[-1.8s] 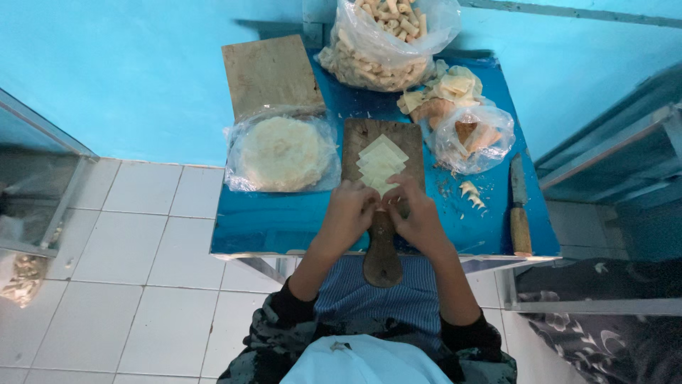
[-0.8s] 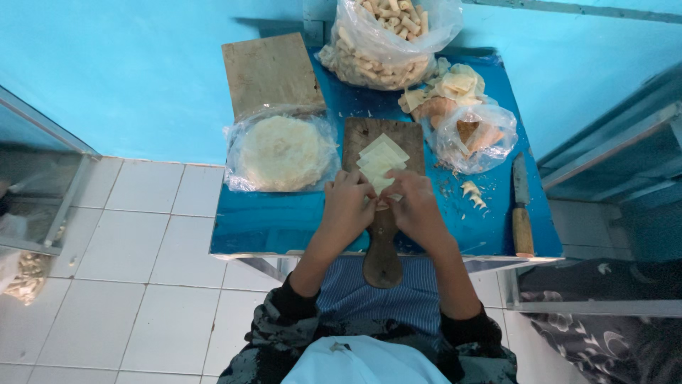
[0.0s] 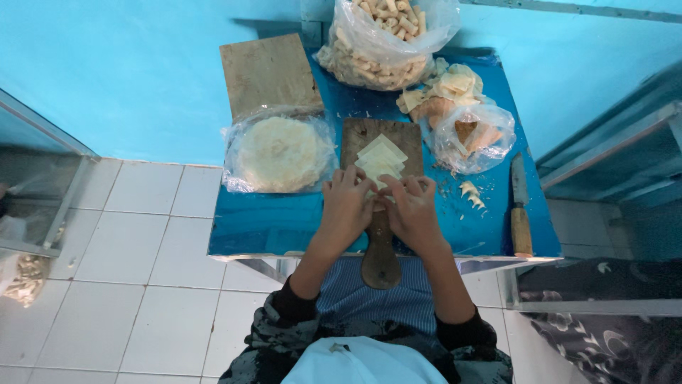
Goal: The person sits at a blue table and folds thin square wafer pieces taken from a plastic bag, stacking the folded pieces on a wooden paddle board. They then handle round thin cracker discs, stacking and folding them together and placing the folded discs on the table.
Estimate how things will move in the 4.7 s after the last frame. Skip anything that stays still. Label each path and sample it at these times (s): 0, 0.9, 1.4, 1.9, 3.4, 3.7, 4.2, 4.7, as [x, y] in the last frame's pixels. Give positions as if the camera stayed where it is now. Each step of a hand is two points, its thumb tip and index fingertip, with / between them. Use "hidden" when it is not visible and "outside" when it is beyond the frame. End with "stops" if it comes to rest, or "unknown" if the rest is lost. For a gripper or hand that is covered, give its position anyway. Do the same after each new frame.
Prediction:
thin pale pastry wrapper: [378, 185] [380, 183] [391, 178] [445, 13] hidden hidden hidden hidden
small translucent plastic spoon: hidden hidden hidden hidden hidden hidden [471, 138] [465, 161]
left hand: [371, 202]/[372, 193] [371, 190]/[369, 171] [384, 185]/[375, 160] [369, 199]/[360, 178] [364, 192]/[359, 177] [366, 194]/[353, 170] [365, 195]/[354, 169] [359, 195]/[346, 161]
right hand: [385, 201]/[383, 179] [385, 192]/[386, 163] [396, 181]/[413, 149] [464, 70]/[495, 39] [464, 132]/[474, 123] [457, 128]/[479, 121] [475, 133]/[503, 123] [494, 167]/[523, 165]

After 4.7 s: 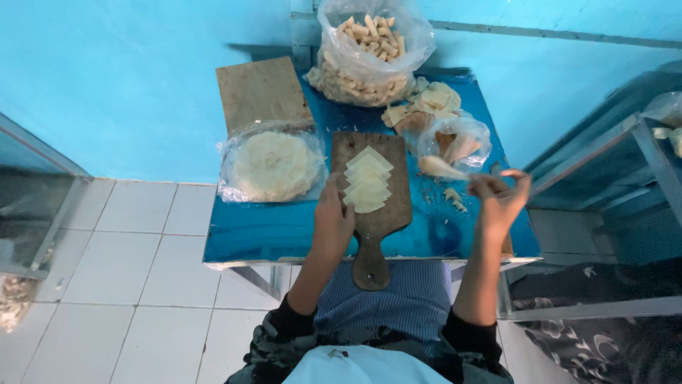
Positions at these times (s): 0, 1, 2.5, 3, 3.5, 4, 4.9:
small translucent plastic spoon: [450, 172] [374, 206] hidden hidden hidden hidden hidden
left hand: [350, 206]/[336, 173] [346, 195]/[340, 173] [365, 204]/[365, 193] [367, 208]/[367, 202] [366, 208]/[364, 199] [367, 208]/[369, 202] [361, 217]/[366, 212]
right hand: [477, 177]/[504, 174] [394, 227]/[399, 226] [372, 207]/[387, 188] [377, 210]/[390, 193] [380, 204]/[400, 190] [377, 210]/[392, 193] [381, 217]/[387, 193]

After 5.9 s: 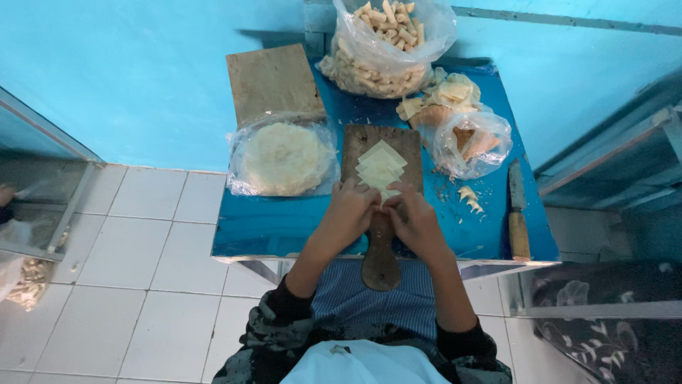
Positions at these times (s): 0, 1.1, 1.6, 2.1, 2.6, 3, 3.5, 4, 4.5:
thin pale pastry wrapper: [383, 197] [383, 198] [383, 184] [408, 185] hidden hidden hidden hidden hidden
small translucent plastic spoon: hidden hidden hidden hidden hidden hidden hidden [470, 138] [464, 151]
left hand: [374, 207]/[376, 205] [372, 201]/[374, 199] [365, 188]/[369, 173] [384, 191]/[370, 163] [375, 187]/[359, 161] [374, 190]/[360, 165] [374, 192]/[360, 166] [372, 193]/[360, 165] [364, 191]/[351, 177]
right hand: [388, 211]/[391, 187] [389, 213]/[389, 197] [389, 196]/[391, 169] [403, 187]/[430, 162] [467, 85]/[505, 46] [458, 153]/[467, 142] [484, 133]/[494, 126] [471, 143]/[492, 125] [479, 139]/[503, 125]

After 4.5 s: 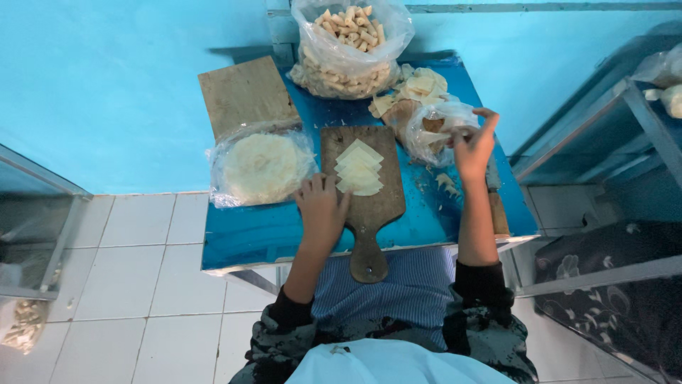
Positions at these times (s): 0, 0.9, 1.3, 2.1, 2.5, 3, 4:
small translucent plastic spoon: [442, 142] [440, 140] [453, 135] [389, 179] [385, 183] [462, 138] hidden
left hand: [349, 192]/[336, 179] [349, 184]/[347, 166] [349, 185]/[349, 167] [358, 181]/[354, 169] [364, 182]/[357, 169] [367, 185]/[363, 175] [369, 186]/[370, 174]
right hand: [455, 129]/[475, 113] [452, 133]/[472, 116] [478, 131]/[501, 119] [408, 180]/[423, 168] [401, 192]/[402, 186] [475, 139]/[492, 115] [376, 188]/[388, 157]

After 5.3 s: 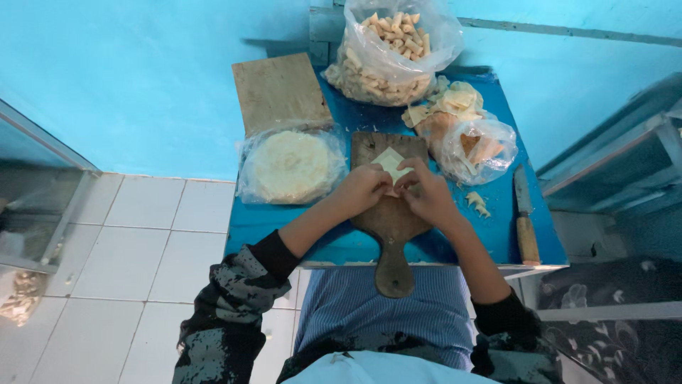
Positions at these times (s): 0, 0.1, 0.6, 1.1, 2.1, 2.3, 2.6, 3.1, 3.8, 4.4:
thin pale pastry wrapper: [394, 183] [393, 181] [392, 183] [389, 185] [386, 182] [389, 182] [389, 182] [385, 175] [398, 158] [510, 149]
left hand: [386, 190]/[388, 189] [385, 190]/[387, 187] [386, 191]/[387, 187] [382, 188]/[384, 186] [378, 186]/[380, 181] [381, 186]/[381, 182] [383, 187]/[382, 184] [381, 177]/[380, 173] [389, 172]/[384, 140] [389, 166]/[378, 136]
right hand: [401, 192]/[403, 169] [397, 197]/[401, 173] [398, 195]/[397, 172] [399, 189]/[394, 170] [392, 193]/[387, 179] [398, 194]/[395, 181] [395, 189]/[393, 171] [394, 187]/[390, 171] [402, 165]/[422, 140] [488, 142]/[525, 160]

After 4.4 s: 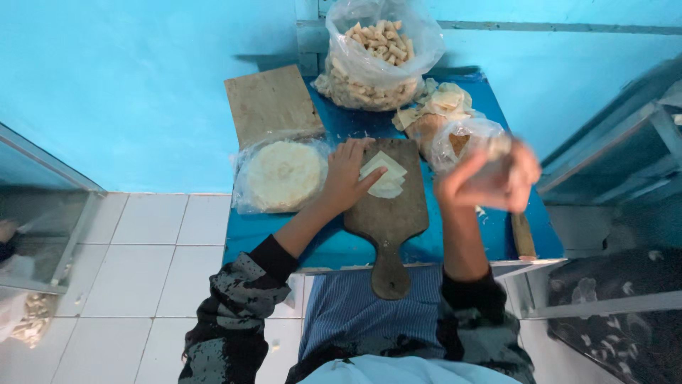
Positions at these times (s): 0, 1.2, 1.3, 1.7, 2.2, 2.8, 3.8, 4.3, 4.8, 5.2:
small translucent plastic spoon: hidden [460, 154] [463, 154] [484, 149] [484, 153] [489, 152] [406, 177] [405, 178] [403, 179] [503, 153]
left hand: [384, 170]/[371, 141] [372, 186]/[362, 171] [371, 188]/[360, 164] [368, 185]/[361, 166] [367, 187]/[355, 174] [366, 183]/[364, 173] [372, 183]/[367, 171] [374, 184]/[368, 172] [373, 184]/[368, 172] [377, 183]/[376, 176]
right hand: [476, 140]/[513, 156] [470, 151]/[483, 140] [480, 151]/[497, 139] [514, 150]/[531, 141] [516, 155]/[532, 145] [521, 154]/[539, 145] [428, 171]/[438, 167] [429, 173]/[438, 168] [428, 179]/[435, 178] [527, 156]/[544, 148]

